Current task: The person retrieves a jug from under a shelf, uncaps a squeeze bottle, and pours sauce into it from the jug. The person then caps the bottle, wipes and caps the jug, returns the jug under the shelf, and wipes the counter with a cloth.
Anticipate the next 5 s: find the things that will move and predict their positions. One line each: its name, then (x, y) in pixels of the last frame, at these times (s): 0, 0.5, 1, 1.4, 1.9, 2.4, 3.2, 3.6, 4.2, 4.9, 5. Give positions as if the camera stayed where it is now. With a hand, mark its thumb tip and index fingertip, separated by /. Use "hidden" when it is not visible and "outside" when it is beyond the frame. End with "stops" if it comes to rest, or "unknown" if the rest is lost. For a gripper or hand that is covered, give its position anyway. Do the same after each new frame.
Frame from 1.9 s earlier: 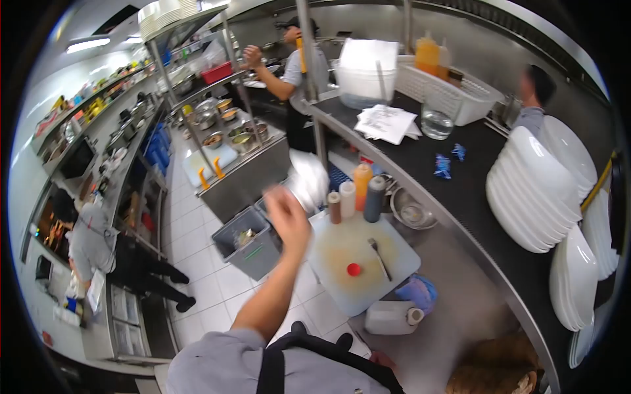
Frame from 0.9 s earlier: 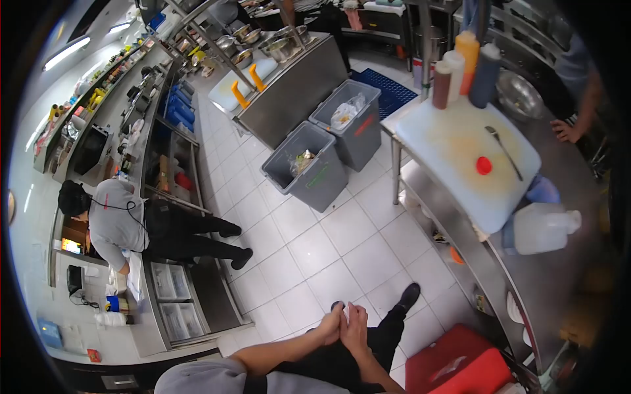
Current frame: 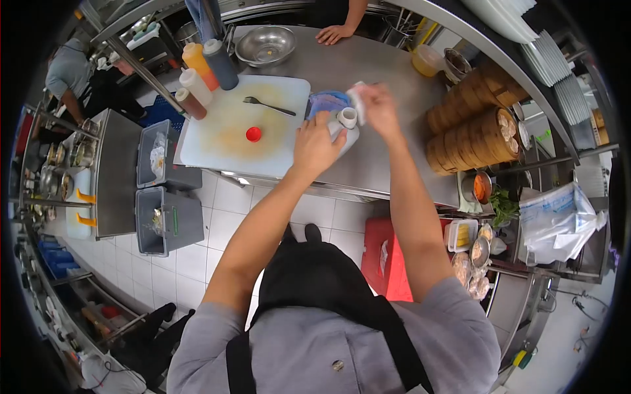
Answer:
white paper towel: (357, 101) (344, 115) (353, 112) (361, 109) (408, 120) (350, 109) hidden hidden hidden hidden hidden
translucent white plastic jug: (339, 135) (334, 134) (333, 133) (339, 133) (329, 141) (329, 141) (339, 135) (342, 134) (328, 141) (337, 250) (327, 269)
red screw cap: (253, 134) (253, 134) (253, 134) (253, 134) (261, 118) (340, 86) (346, 114) (347, 114) (357, 115) (348, 237) (342, 257)
left hand: (339, 131)/(327, 116) (338, 134)/(327, 124) (338, 135)/(327, 122) (336, 132)/(322, 116) (267, 126)/(260, 115) (345, 100)/(343, 74) (338, 134)/(330, 121) (341, 137)/(332, 124) (340, 139)/(328, 117) (334, 260)/(325, 246) (332, 277)/(324, 267)
right hand: (355, 96)/(354, 98) (341, 119)/(346, 109) (331, 116)/(335, 111) (351, 92)/(360, 98) (423, 113)/(411, 109) (352, 76)/(345, 86) (346, 115)/(360, 109) (351, 119)/(355, 109) (354, 105)/(369, 108) (345, 244)/(351, 232) (339, 262)/(346, 254)

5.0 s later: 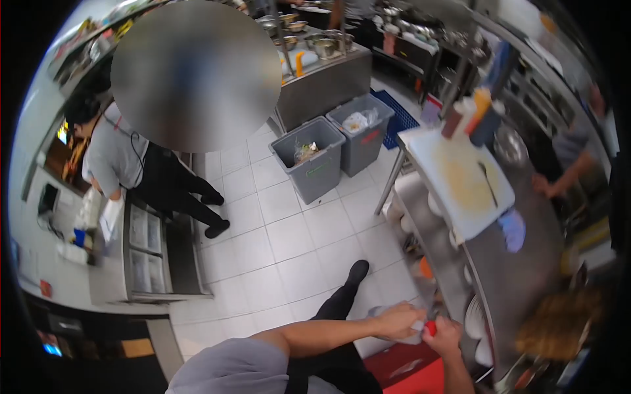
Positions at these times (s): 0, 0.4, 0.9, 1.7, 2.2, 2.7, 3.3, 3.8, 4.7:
translucent white plastic jug: (402, 326) (370, 338) (384, 334) hidden hidden hidden hidden hidden hidden
red screw cap: (430, 328) (390, 335) (405, 335) hidden hidden hidden hidden hidden hidden
blue and purple cloth: (512, 230) (512, 230) (512, 230) (512, 230) (512, 230) (512, 230) (510, 225) (521, 216) (468, 271)
metal fork: (488, 183) (488, 183) (488, 183) (488, 183) (488, 183) (488, 183) (488, 183) (486, 184) (429, 166)
left hand: (414, 333)/(418, 319) (374, 342)/(375, 330) (393, 339)/(393, 333) (450, 345)/(446, 345) (368, 301)/(366, 302) (388, 298)/(378, 301) (495, 182)/(482, 184) (487, 178)/(478, 173) (437, 159)/(435, 168)
right hand: (424, 330)/(436, 329) (383, 350)/(383, 352) (421, 380)/(420, 384) (416, 382)/(413, 385) (422, 381)/(418, 383) (400, 331)/(404, 330) (528, 222)/(535, 216) (522, 196)/(527, 193) (475, 248)/(482, 238)

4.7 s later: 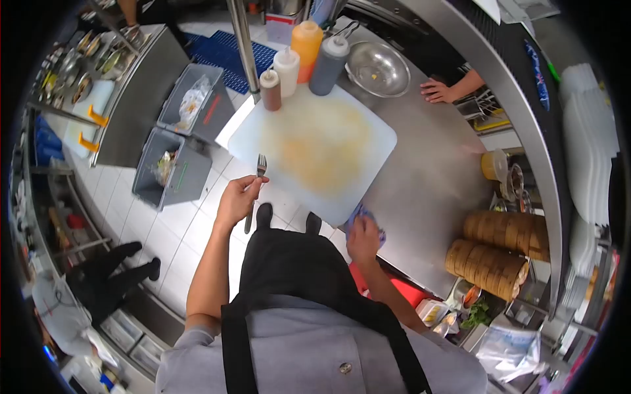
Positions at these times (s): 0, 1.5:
blue and purple cloth: (366, 225) (381, 194)
metal fork: (254, 192) (303, 118)
left hand: (261, 177)/(265, 182) (315, 220)/(318, 221)
right hand: (356, 224)/(361, 211) (383, 202)/(402, 194)

